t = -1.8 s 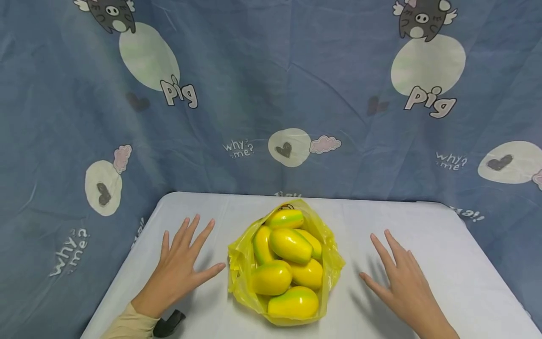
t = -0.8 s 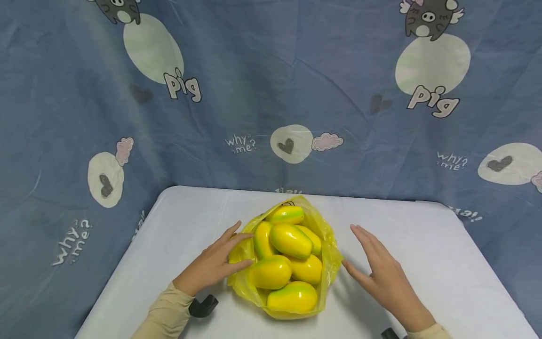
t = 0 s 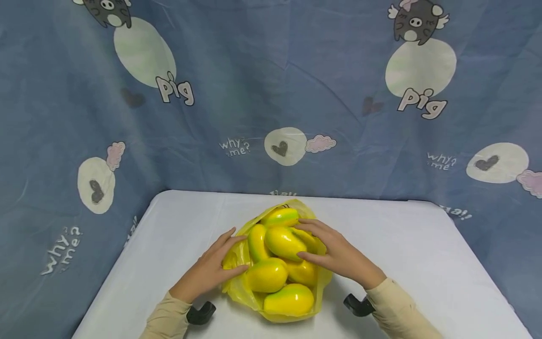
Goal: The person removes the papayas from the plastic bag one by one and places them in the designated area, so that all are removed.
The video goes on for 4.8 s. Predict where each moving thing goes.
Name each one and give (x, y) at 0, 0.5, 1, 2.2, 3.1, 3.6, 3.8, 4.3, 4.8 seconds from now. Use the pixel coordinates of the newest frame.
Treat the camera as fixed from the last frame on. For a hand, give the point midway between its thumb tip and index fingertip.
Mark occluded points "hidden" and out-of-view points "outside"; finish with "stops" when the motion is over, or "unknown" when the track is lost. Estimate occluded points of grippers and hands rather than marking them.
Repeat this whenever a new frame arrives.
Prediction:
yellow-green papaya: (286, 244) (286, 244) (288, 242) (341, 232) (353, 242) stops
right hand: (287, 240) (271, 243) (276, 239) (330, 228) (343, 237) (342, 236) (342, 237) (343, 236) (346, 232)

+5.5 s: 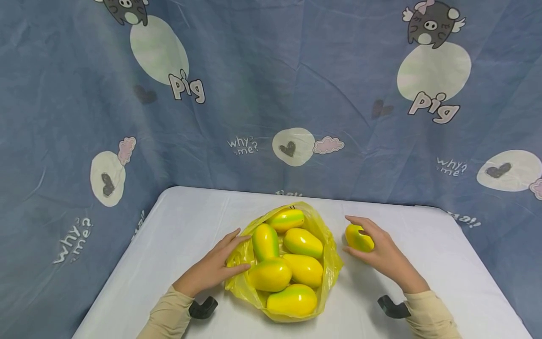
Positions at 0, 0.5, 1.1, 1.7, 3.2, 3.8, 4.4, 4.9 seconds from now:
yellow-green papaya: (271, 275) (271, 275) (271, 275) (270, 277) (281, 270) (314, 255) (349, 263) (365, 278)
right hand: (336, 232) (310, 241) (275, 260) (258, 274) (273, 266) (311, 254) (347, 262) (360, 274)

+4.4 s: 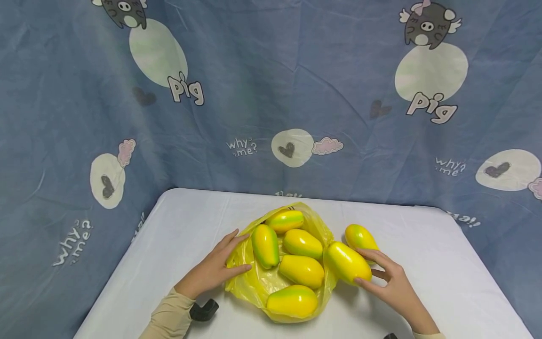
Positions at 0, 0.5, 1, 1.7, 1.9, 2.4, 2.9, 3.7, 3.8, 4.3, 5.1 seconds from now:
yellow-green papaya: (348, 264) (365, 278) (368, 277) (369, 271) (369, 271) (361, 270) stops
right hand: (346, 262) (359, 275) (363, 275) (365, 270) (366, 268) (366, 263) (356, 254) (331, 240) (328, 238) (316, 235) (292, 237)

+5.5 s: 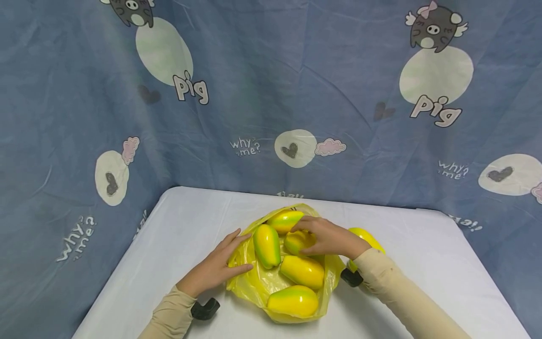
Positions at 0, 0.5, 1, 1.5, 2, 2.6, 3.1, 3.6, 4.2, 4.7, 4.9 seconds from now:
yellow-green papaya: (301, 244) (300, 244) (300, 244) (300, 243) (304, 241) (309, 240) (326, 235) (350, 233) (384, 235) (395, 241) (396, 244)
right hand: (287, 242) (286, 244) (286, 244) (286, 243) (290, 238) (297, 233) (316, 228) (343, 224) (377, 225) (389, 232) (390, 234)

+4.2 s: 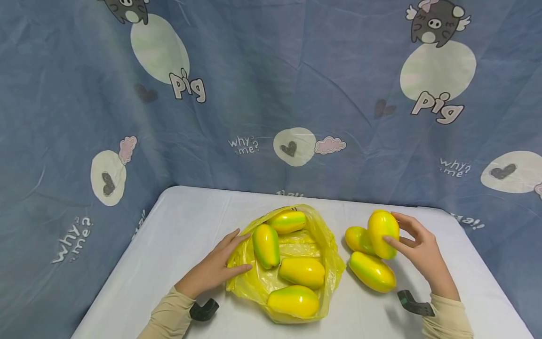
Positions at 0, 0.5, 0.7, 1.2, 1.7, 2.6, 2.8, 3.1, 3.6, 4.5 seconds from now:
yellow-green papaya: (384, 234) (395, 241) (396, 244) (398, 252) (398, 255) (404, 255) stops
right hand: (377, 224) (389, 231) (390, 233) (389, 240) (388, 242) (393, 233) (389, 231) (376, 231) (348, 235) (307, 243)

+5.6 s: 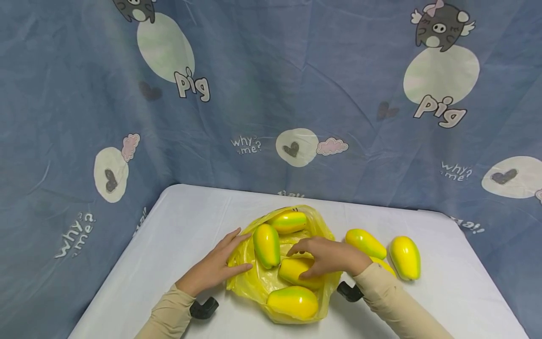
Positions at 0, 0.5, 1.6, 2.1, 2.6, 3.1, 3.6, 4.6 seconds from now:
yellow-green papaya: (301, 272) (301, 273) (302, 266) (311, 250) (335, 242) (376, 237) (393, 226) (378, 229)
right hand: (286, 266) (284, 269) (287, 261) (299, 245) (325, 235) (368, 229) (386, 218) (363, 219)

